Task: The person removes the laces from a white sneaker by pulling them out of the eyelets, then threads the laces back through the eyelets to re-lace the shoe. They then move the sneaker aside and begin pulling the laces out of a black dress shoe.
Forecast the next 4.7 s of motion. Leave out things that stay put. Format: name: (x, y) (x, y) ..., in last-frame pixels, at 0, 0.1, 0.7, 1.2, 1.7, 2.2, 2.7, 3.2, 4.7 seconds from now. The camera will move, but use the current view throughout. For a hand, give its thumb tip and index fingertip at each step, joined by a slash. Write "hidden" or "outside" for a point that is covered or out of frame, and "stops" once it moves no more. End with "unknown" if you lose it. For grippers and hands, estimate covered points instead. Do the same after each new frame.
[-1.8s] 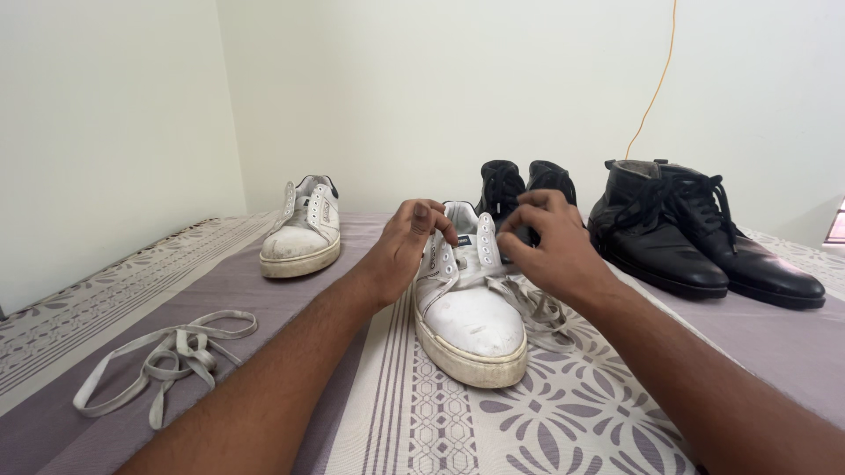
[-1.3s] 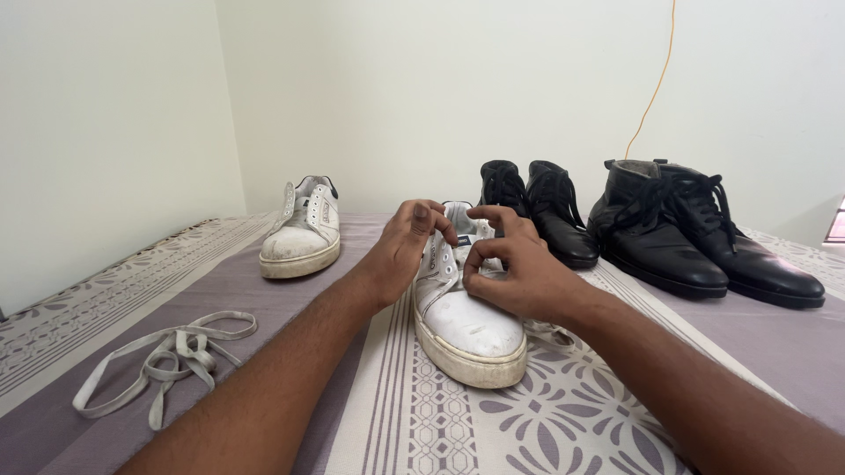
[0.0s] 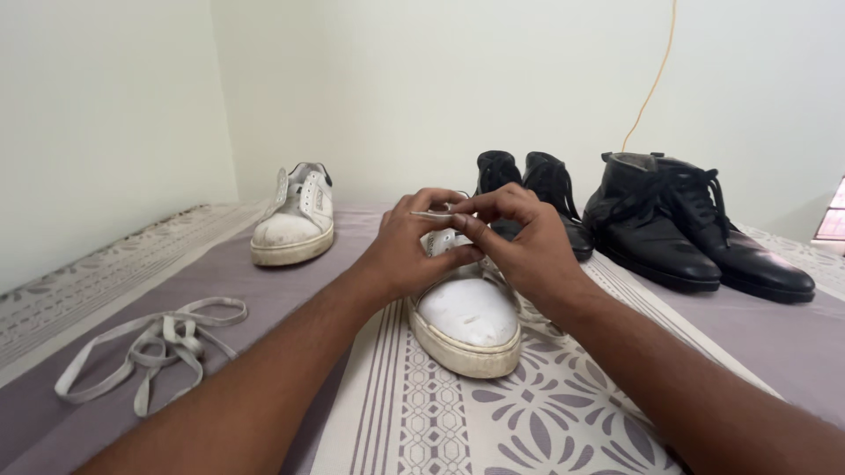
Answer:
white shoelace: (526, 311) (525, 313) (429, 214) (464, 230) (463, 227) (440, 225) (507, 280) (522, 294) (533, 294)
left hand: (474, 262)/(468, 235) (471, 256)/(472, 229) (374, 168)/(375, 184) (454, 229)/(441, 223) (498, 260)/(471, 206) (353, 173)/(369, 191) (352, 214)/(329, 230) (461, 238)/(455, 200) (498, 285)/(483, 246)
right hand: (461, 227)/(458, 217) (457, 232)/(451, 221) (450, 252)/(458, 231) (472, 243)/(468, 239) (480, 206)/(470, 204) (515, 192)/(499, 217) (479, 258)/(502, 275) (497, 275)/(493, 275) (523, 257)/(525, 262)

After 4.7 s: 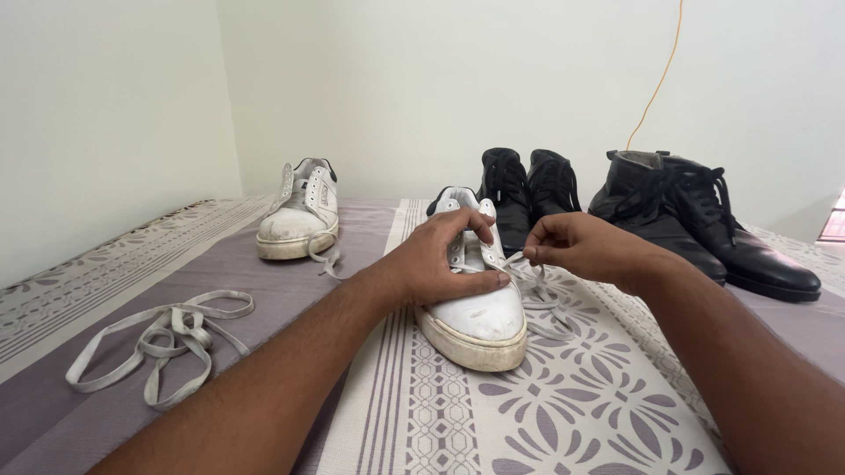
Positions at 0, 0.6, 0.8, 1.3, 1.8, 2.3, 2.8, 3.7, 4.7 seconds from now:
right hand: (527, 254)/(529, 259) (556, 262)/(565, 269) (530, 244)/(539, 246) (503, 268)/(506, 273) (508, 267)/(512, 275) (525, 262)/(530, 266) (548, 267)/(568, 268) (507, 266)/(506, 271) (538, 255)/(543, 259)

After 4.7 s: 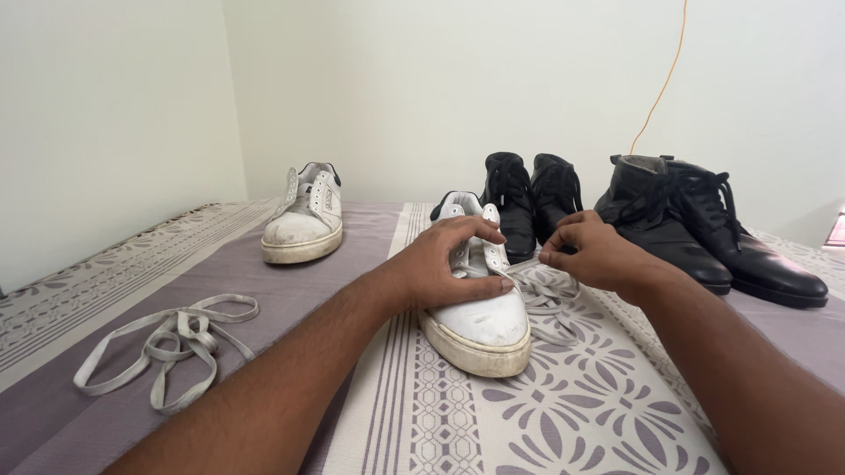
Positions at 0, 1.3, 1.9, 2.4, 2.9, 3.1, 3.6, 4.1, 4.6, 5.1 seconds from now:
right hand: (541, 259)/(546, 263) (512, 264)/(515, 269) (529, 249)/(540, 257) (541, 264)/(556, 275) (512, 265)/(511, 268) (506, 270)/(508, 277) (518, 256)/(521, 263) (526, 248)/(539, 264) (537, 261)/(551, 274) (512, 262)/(512, 266)

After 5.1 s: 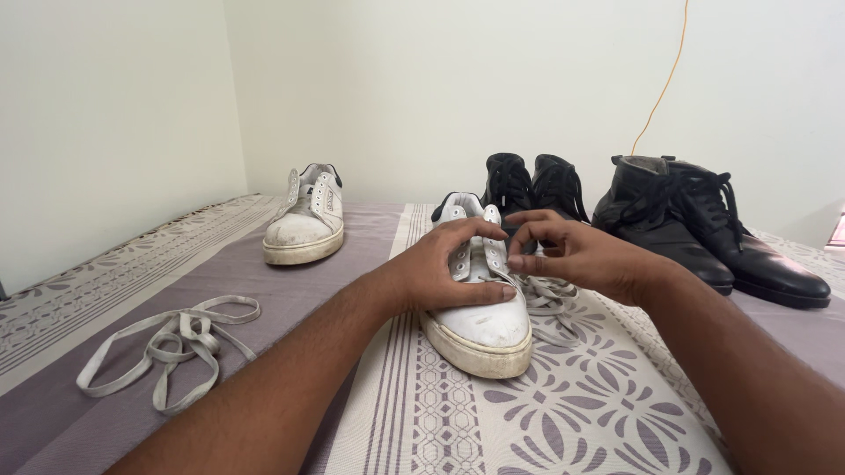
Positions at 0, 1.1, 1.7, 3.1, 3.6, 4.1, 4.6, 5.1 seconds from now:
white sneaker: (477, 307) (475, 307) (475, 308) (469, 230) (469, 230) (470, 295) (436, 285) (398, 207)
white shoelace: (548, 297) (546, 289) (544, 290) (273, 210) (133, 339) stops
left hand: (504, 297)/(498, 236) (502, 298)/(500, 248) (502, 297)/(499, 251) (306, 207)/(298, 227) (239, 305)/(176, 257) (452, 266)/(387, 307) (456, 257)/(405, 277) (414, 192)/(373, 222)
right hand: (513, 263)/(513, 267) (548, 247)/(559, 252) (523, 322)/(524, 283) (306, 151)/(288, 206) (368, 253)/(402, 233) (468, 278)/(500, 312) (440, 263)/(444, 289) (399, 214)/(422, 225)

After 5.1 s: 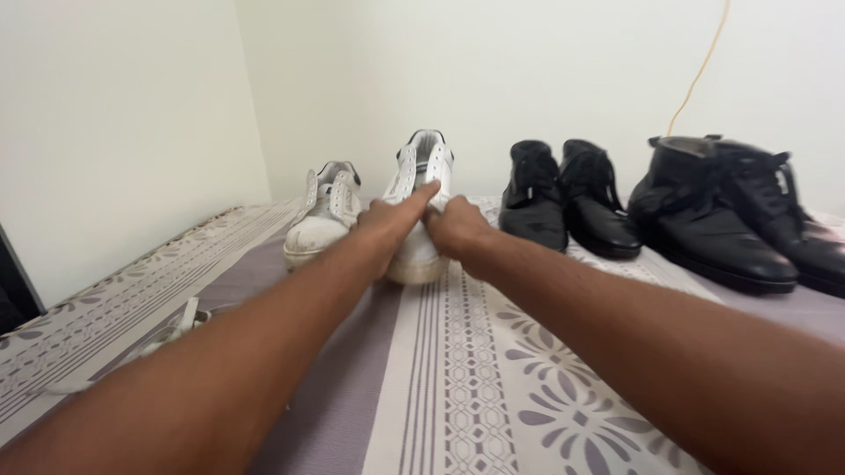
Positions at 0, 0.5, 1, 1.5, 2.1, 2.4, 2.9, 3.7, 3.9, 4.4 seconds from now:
white sneaker: (420, 205) (407, 201) (394, 214) stops
black dress shoe: (533, 198) (533, 198) (533, 198) (526, 200) (528, 209) (528, 208) (518, 208) (515, 254) (516, 274) (517, 284)
black shoelace: (536, 172) (536, 172) (536, 172) (536, 172) (536, 172) (536, 172) (536, 172) (536, 172) (536, 172) (519, 212)
left hand: (435, 187)/(394, 218) (429, 181)/(375, 206) (477, 186)/(431, 191) (506, 159)/(488, 184) (501, 169)/(498, 205) (494, 162)/(517, 198) (462, 149)/(476, 204) (443, 178)/(475, 240) (452, 193)/(471, 259) (518, 221)/(482, 203)
right hand: (420, 210)/(445, 220) (411, 194)/(436, 194) (426, 219)/(423, 221) (524, 200)/(544, 184) (517, 211)/(557, 201) (507, 211)/(558, 198) (503, 204)/(533, 195) (511, 248)/(559, 221) (512, 268)/(555, 242) (564, 181)/(560, 185)

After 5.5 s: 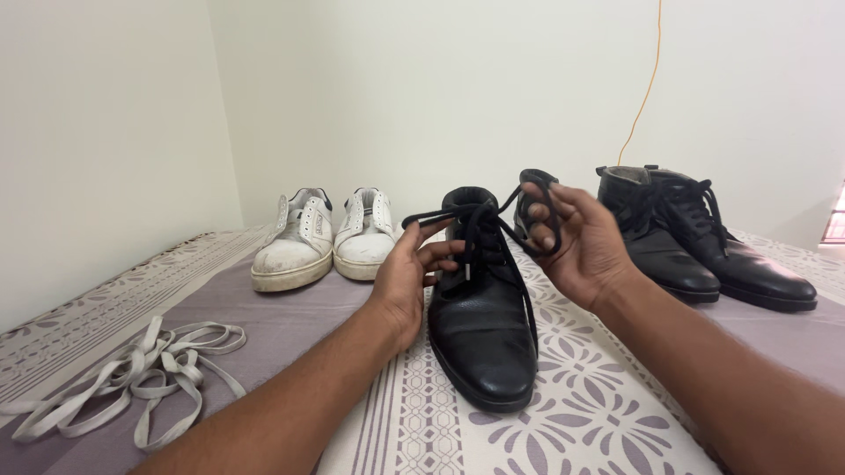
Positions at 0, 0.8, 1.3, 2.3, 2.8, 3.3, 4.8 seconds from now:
black dress shoe: (481, 301) (481, 301) (480, 304) (481, 277) (481, 304) stops
black shoelace: (491, 215) (472, 229) (464, 236) (472, 234) (447, 254) (465, 244) (471, 251)
left hand: (414, 222)/(458, 223) (431, 238)/(462, 236) (454, 227)/(463, 239) (465, 238)/(472, 248) (465, 240)/(468, 249) (453, 224)/(463, 241) (469, 241)/(474, 251)
right hand: (554, 187)/(528, 189) (476, 248)/(494, 248) (459, 269)/(477, 268) (415, 367)/(420, 357) (465, 225)/(478, 248) (480, 227)/(479, 240) (483, 225)/(493, 244)

